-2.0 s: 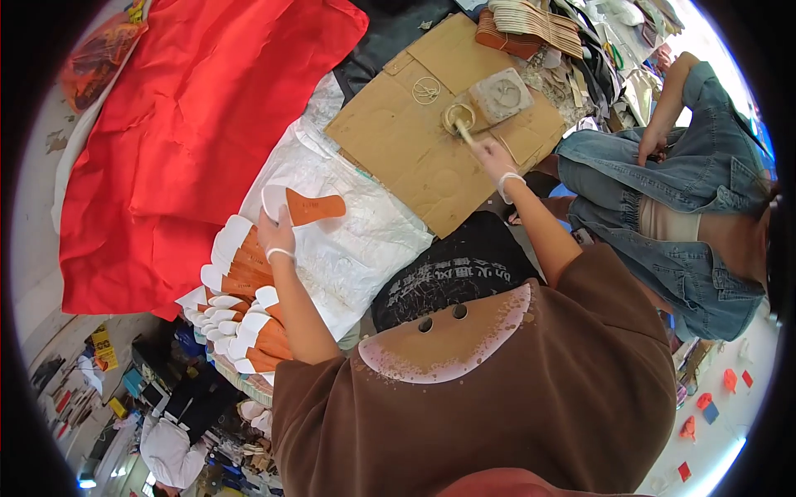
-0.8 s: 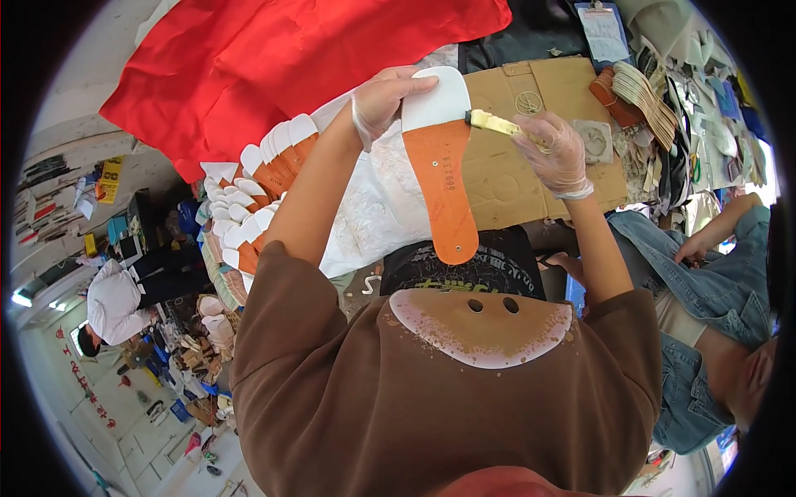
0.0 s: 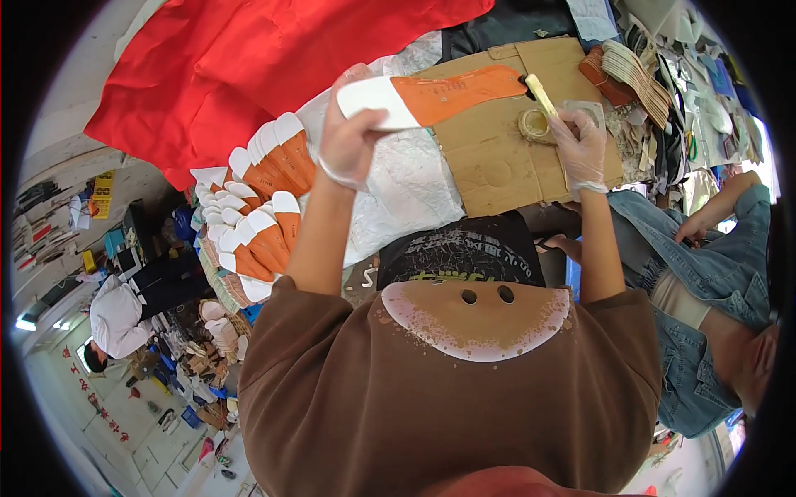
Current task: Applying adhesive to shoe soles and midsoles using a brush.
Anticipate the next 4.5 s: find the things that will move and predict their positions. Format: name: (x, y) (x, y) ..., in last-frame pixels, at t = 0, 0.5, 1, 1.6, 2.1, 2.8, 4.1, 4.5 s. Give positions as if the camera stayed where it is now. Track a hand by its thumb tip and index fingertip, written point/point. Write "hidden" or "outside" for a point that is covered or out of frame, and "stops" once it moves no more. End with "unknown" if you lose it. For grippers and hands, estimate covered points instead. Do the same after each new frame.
small glue brush: (541, 97) (480, 154) (504, 114) (475, 116) (527, 128) (493, 124) (478, 74) (467, 124)
orange and white insole: (429, 98) (444, 99) (433, 85) (424, 148) (424, 100) (426, 108) (431, 149) (421, 149)
left hand: (380, 110)/(369, 72) (434, 150)/(395, 128) (428, 96)/(425, 92) (401, 69)/(413, 68) (361, 93)/(365, 72) (411, 129)/(398, 118) (432, 156)/(433, 153) (421, 154)/(424, 153)
right hand: (549, 122)/(553, 121) (492, 172)/(496, 162) (521, 135)/(513, 140) (492, 132)/(493, 122) (537, 145)/(540, 146) (492, 158)/(497, 150) (487, 99)/(503, 94) (489, 134)/(502, 128)

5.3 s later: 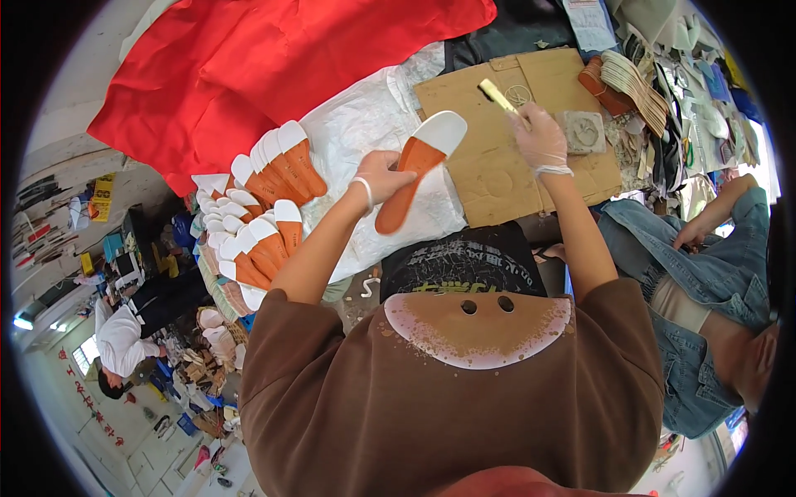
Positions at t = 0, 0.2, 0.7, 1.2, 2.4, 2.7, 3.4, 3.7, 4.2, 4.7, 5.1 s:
small glue brush: (500, 99) (451, 129) (464, 144) (454, 149) (437, 139) (418, 149) (417, 163) (508, 155) (539, 145) (538, 139) (526, 154)
orange and white insole: (417, 166) (406, 142) (388, 147) (416, 181) (235, 181) (241, 175) stops
left hand: (410, 173)/(409, 173) (388, 157)/(386, 161) (362, 157)/(367, 152) (377, 166)/(384, 155) (247, 183)/(243, 182) (257, 181)/(252, 182) (250, 171)/(239, 180) (269, 170)/(259, 174) (288, 180)/(268, 170) (310, 166)/(285, 146) (342, 156)/(316, 133)
right hand: (509, 117)/(519, 120) (473, 144)/(481, 150) (483, 158)/(494, 165) (481, 165)/(489, 159) (462, 147)/(471, 152) (444, 155)/(454, 161) (434, 176)/(444, 180) (508, 168)/(514, 176) (537, 155)/(545, 162) (533, 144)/(555, 159) (583, 170)/(601, 178)

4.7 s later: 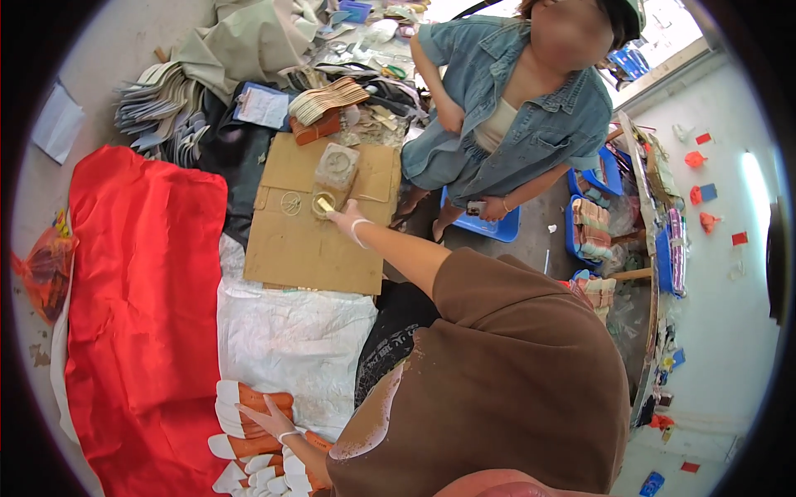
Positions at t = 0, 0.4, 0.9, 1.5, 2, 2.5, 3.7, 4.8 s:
small glue brush: (327, 207) (333, 223) stops
large bundle of insoles: (328, 98) (328, 98) (324, 106) (324, 96) (283, 124) (306, 337) (327, 384) (316, 357)
rubber band: hidden hidden hidden hidden (301, 142) (314, 335) (340, 381) (303, 274)
left hand: (263, 396)/(236, 404) (269, 368)/(240, 376) (310, 392)/(295, 403) (325, 320)/(307, 323) (307, 178)/(239, 190) (298, 353)/(291, 331) (318, 395)/(315, 379) (329, 349)/(304, 384)
right hand: (329, 214)/(350, 200) (362, 181)/(375, 168) (320, 127)/(306, 90) (318, 100)/(304, 72) (283, 103)/(270, 106) (308, 315)/(277, 313) (335, 377)/(344, 376) (302, 273)/(305, 267)

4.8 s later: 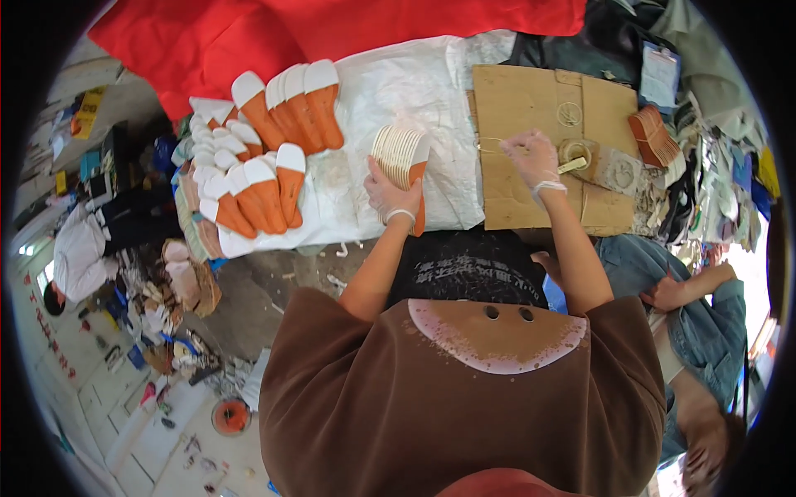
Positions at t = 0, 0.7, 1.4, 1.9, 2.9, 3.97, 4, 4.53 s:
large bundle of insoles: (402, 168) (371, 176) (362, 177) (354, 183) (348, 190) (376, 174) (376, 174) (397, 173)
banded bundle of insoles: (655, 139) (655, 139) (655, 139) (657, 141) (655, 128) (492, 60) (489, 58) (498, 58)
rubber band: (500, 142) hidden hidden (611, 135) stops
left hand: (416, 182)/(366, 161) (395, 185)/(345, 169) (391, 187)/(331, 171) (388, 190)/(331, 172) (384, 193)/(329, 176) (399, 186)/(339, 173) (399, 185)/(340, 173) (394, 169)/(338, 137)
right hand: (507, 146)/(513, 146) (545, 110)/(549, 108) (630, 119)/(634, 117) (662, 150)/(676, 143) (665, 153)/(673, 120) (522, 51)/(484, 35) (522, 52)/(489, 32) (526, 207)/(530, 199)

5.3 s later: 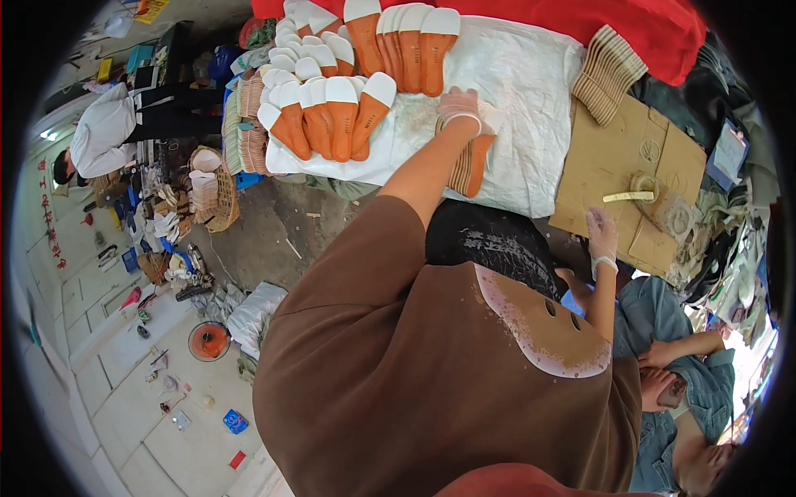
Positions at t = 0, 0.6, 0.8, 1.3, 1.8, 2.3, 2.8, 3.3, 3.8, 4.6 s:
small glue brush: (628, 196) (628, 196) (625, 195) (643, 197) (643, 194) (635, 214) (625, 191) (601, 212) (663, 200) (659, 206)
large bundle of insoles: (469, 152) (506, 163) (512, 159) (513, 160) (537, 173) (515, 166) stops
orange and white insole: hidden (511, 164) (516, 156) (520, 154) (536, 170) (538, 166) (558, 169) (560, 169) (602, 137) (641, 126)
left hand: (494, 133)/(469, 96) (514, 141)/(492, 98) (518, 133)/(492, 93) (517, 129)/(514, 100) (536, 145)/(538, 116) (529, 138)/(538, 116) (585, 104)/(594, 99) (587, 100)/(595, 93) (565, 108)/(561, 64) (607, 152)/(622, 150)
right hand: (590, 216)/(593, 211) (616, 198)/(621, 206) (613, 190)/(615, 205) (627, 195)/(626, 201) (630, 199)/(622, 199) (628, 213)/(622, 203) (623, 206)/(626, 193) (611, 219)/(612, 203) (652, 218)/(655, 213) (649, 218)/(635, 210)

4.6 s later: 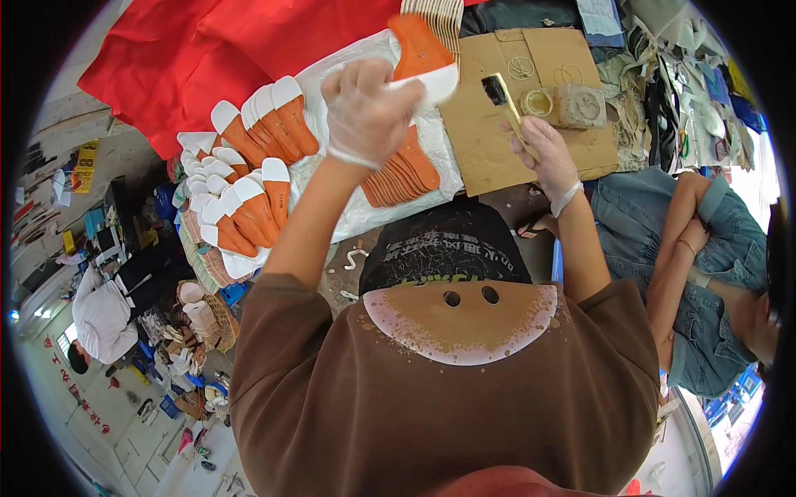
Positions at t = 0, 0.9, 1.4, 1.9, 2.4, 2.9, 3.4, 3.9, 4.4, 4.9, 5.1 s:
small glue brush: (509, 106) (461, 138) (512, 105) (435, 151) (436, 87) (493, 37) (462, 67) (468, 89) (460, 89) (410, 137) (431, 136)
orange and white insole: (420, 60) (410, 144) (414, 96) (411, 98) (413, 115) (433, 121) (419, 140) (402, 147) (385, 129) (355, 140) (350, 146)
left hand: (412, 106)/(417, 94) (377, 69)/(392, 67) (359, 107)/(357, 89) (387, 130)/(377, 122) (410, 126)/(403, 115) (433, 135)/(426, 131) (420, 145)/(422, 143) (402, 148)/(403, 148) (366, 149)/(365, 148) (334, 153)/(336, 147) (323, 159)/(325, 151)
right hand: (521, 125)/(506, 129) (490, 139)/(484, 128) (519, 125)/(521, 121) (462, 159)/(463, 147) (428, 134)/(446, 98) (464, 70)/(481, 55) (472, 96)/(484, 90) (481, 114)/(491, 111) (480, 106)/(487, 110) (429, 150)/(442, 150) (455, 149)/(464, 149)

